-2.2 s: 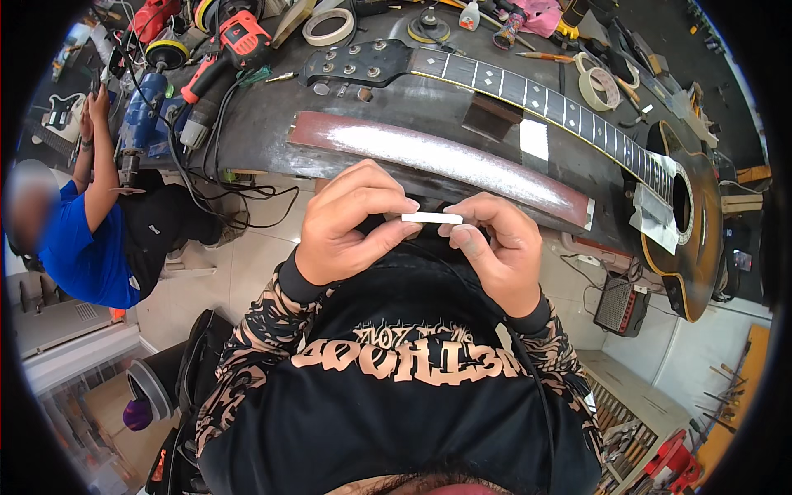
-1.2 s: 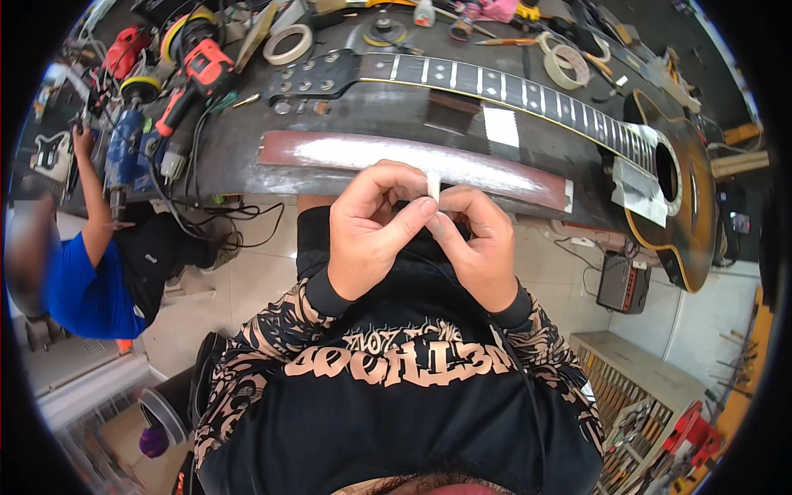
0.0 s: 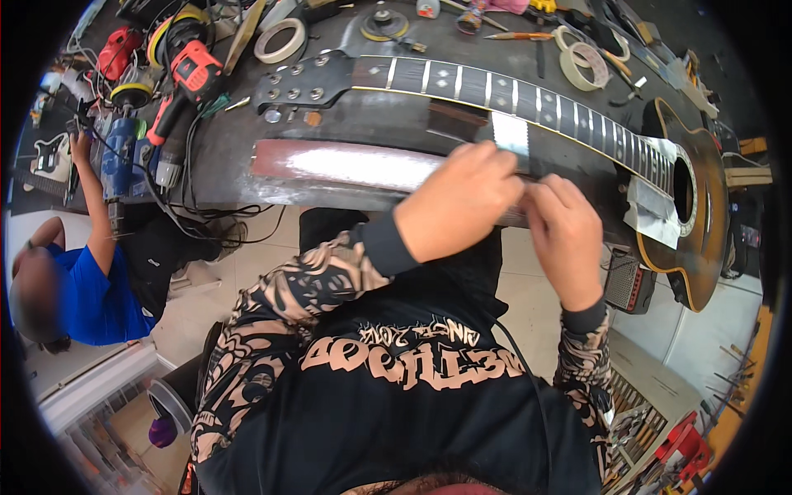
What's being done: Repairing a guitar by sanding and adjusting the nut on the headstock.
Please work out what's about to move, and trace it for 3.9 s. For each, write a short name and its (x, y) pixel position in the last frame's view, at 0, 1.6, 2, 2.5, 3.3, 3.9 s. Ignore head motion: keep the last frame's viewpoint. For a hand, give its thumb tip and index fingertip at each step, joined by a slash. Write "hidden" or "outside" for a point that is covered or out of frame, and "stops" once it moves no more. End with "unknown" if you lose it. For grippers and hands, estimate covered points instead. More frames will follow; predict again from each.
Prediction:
small white guitar nut: (525, 181) hidden hidden (359, 147) (372, 149) (382, 151)
left hand: (483, 195)/(496, 194) (456, 187)/(463, 179) (502, 202)/(508, 195) (344, 170)/(360, 158) (412, 176)/(427, 170) (369, 171)/(383, 160)
right hand: (527, 203)/(528, 197) (489, 184)/(487, 181) (531, 202)/(533, 196) (385, 173)/(383, 165) (453, 184)/(451, 177) (406, 175)/(403, 168)

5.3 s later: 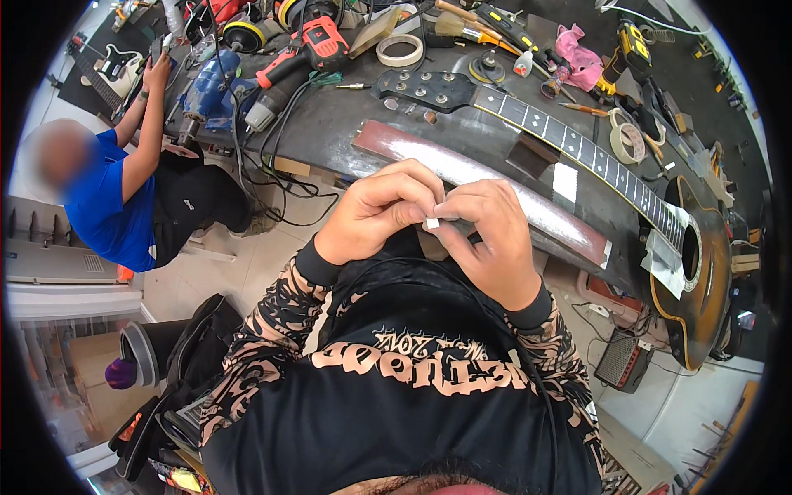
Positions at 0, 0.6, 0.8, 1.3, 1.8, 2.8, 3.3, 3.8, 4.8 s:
small white guitar nut: (432, 223) (440, 226) (440, 228) (436, 227) (485, 188) (473, 99) (476, 96) (479, 94) (594, 25)
sunburst acoustic guitar: (626, 183) (626, 183) (626, 183) (626, 183) (626, 183) (626, 183) (626, 183) (626, 183) (691, 191)
left hand: (426, 215)/(431, 214) (430, 239)/(438, 218) (429, 240)/(435, 219) (434, 241)/(443, 219) (463, 203)/(490, 175) (457, 116)/(473, 97) (459, 111)/(474, 97) (464, 113)/(475, 96) (556, 31)/(587, 14)
right hand: (433, 225)/(441, 211) (450, 235)/(462, 215) (452, 234)/(462, 215) (446, 237)/(451, 223) (487, 202)/(473, 198) (448, 230)/(441, 231) (444, 230)/(440, 230) (446, 230)/(441, 228) (601, 68)/(624, 29)

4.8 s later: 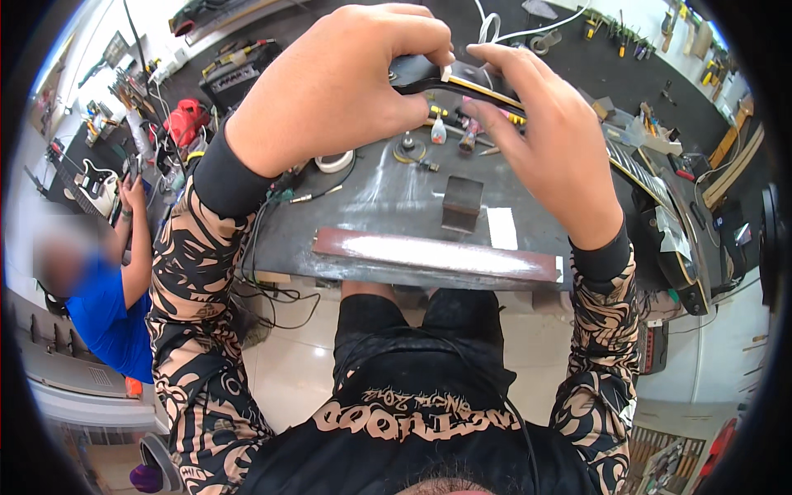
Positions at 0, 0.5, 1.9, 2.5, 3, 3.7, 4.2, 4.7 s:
small white guitar nut: (447, 71) (495, 19) (449, 99) (395, 172) (415, 179) (393, 161) (341, 215) (454, 245)
long sanding beam with reddish sandpaper: (437, 255) (437, 255) (437, 255) (437, 255) (437, 255) (430, 257) (446, 264) (447, 272)
sunburst acoustic guitar: (619, 161) (644, 163) (621, 177) (562, 195) (560, 200) (579, 207) stops
left hand: (419, 94)/(438, 64) (460, 51)/(466, 21) (398, 135)/(392, 131) (384, 187)/(392, 154) (408, 193)/(409, 167) (395, 186)/(382, 164) (320, 216)/(336, 208) (446, 253)/(450, 242)
right hand: (473, 104)/(475, 57) (510, 59)/(507, 12) (478, 141)/(455, 85) (422, 180)/(400, 159) (437, 187)/(409, 160) (468, 278)/(472, 240) (468, 276)/(461, 257) (505, 272)/(505, 248)

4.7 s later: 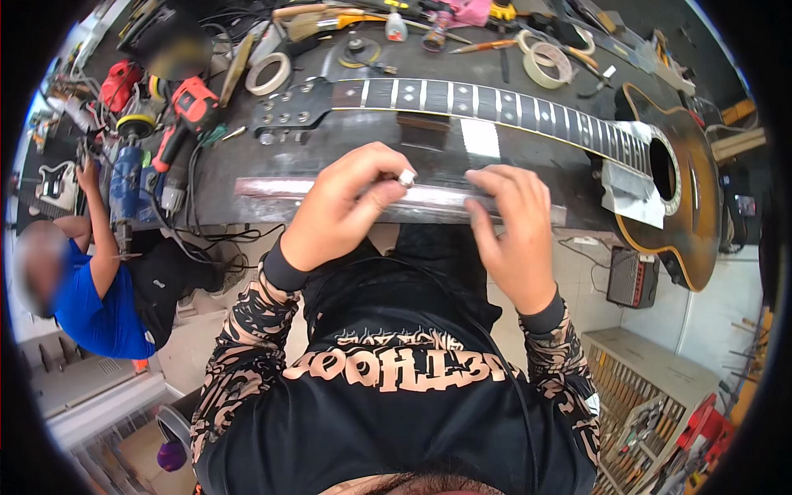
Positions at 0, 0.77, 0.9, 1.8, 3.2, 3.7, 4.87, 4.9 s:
small white guitar nut: (407, 178) (497, 205) (512, 206) hidden hidden hidden hidden hidden
left hand: (398, 189)/(401, 175) (473, 211)/(485, 199) (484, 212)/(497, 204) (308, 197)/(317, 185) (494, 215)/(503, 213) (265, 191)/(267, 184) (389, 195)/(406, 187) (419, 198)/(439, 191)
right hand: (473, 205)/(473, 178) (512, 216)/(517, 206) (520, 217)/(525, 209) (346, 194)/(343, 186) (532, 218)/(537, 216) (288, 191)/(288, 186) (433, 203)/(435, 196) (466, 205)/(469, 200)

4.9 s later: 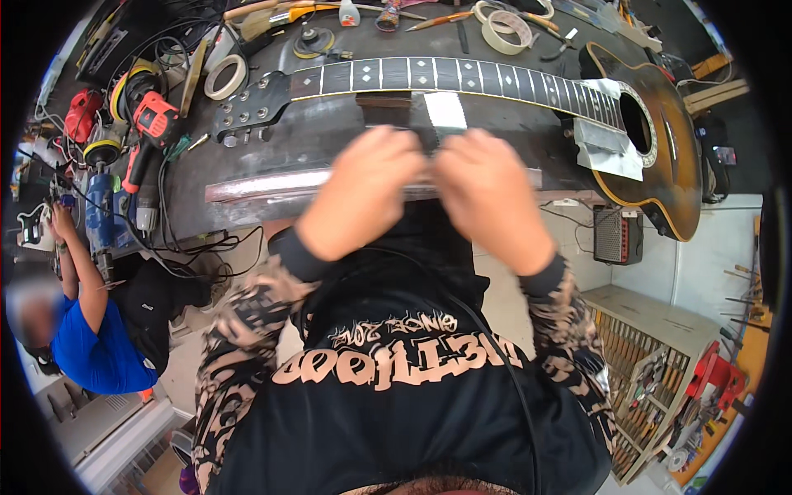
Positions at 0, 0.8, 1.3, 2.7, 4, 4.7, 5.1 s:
left hand: (394, 179)/(413, 170) (315, 185)/(327, 172) (328, 190)/(344, 173) (422, 182)/(431, 175) (261, 188)/(270, 176) (341, 187)/(352, 178) (329, 181)/(336, 171)
right hand: (443, 180)/(445, 175) (356, 177)/(358, 173) (375, 179)/(374, 174) (461, 177)/(462, 172) (301, 182)/(296, 175) (387, 177)/(387, 174) (370, 174)/(371, 171)

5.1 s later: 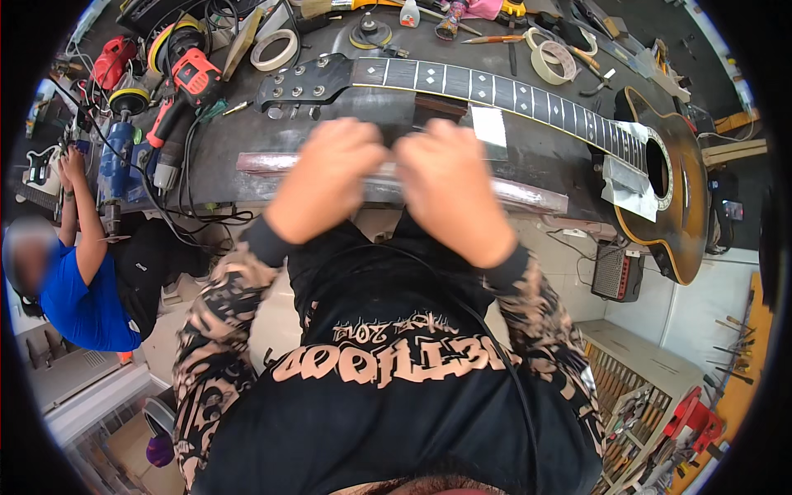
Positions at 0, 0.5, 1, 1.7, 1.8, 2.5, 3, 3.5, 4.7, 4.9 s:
left hand: (366, 172)/(376, 163) (325, 168)/(340, 159) (491, 194)/(500, 190) (399, 180)/(415, 172) (483, 196)/(490, 192) (382, 169)/(396, 162) (309, 170)/(324, 159) (502, 201)/(507, 197) (296, 164)/(307, 153) (335, 172)/(351, 159)
right hand: (409, 172)/(411, 169) (369, 165)/(369, 163) (522, 193)/(528, 193) (449, 182)/(451, 177) (517, 196)/(521, 192) (428, 173)/(426, 167) (353, 168)/(349, 162) (525, 199)/(531, 197) (329, 164)/(329, 159) (373, 172)/(376, 165)

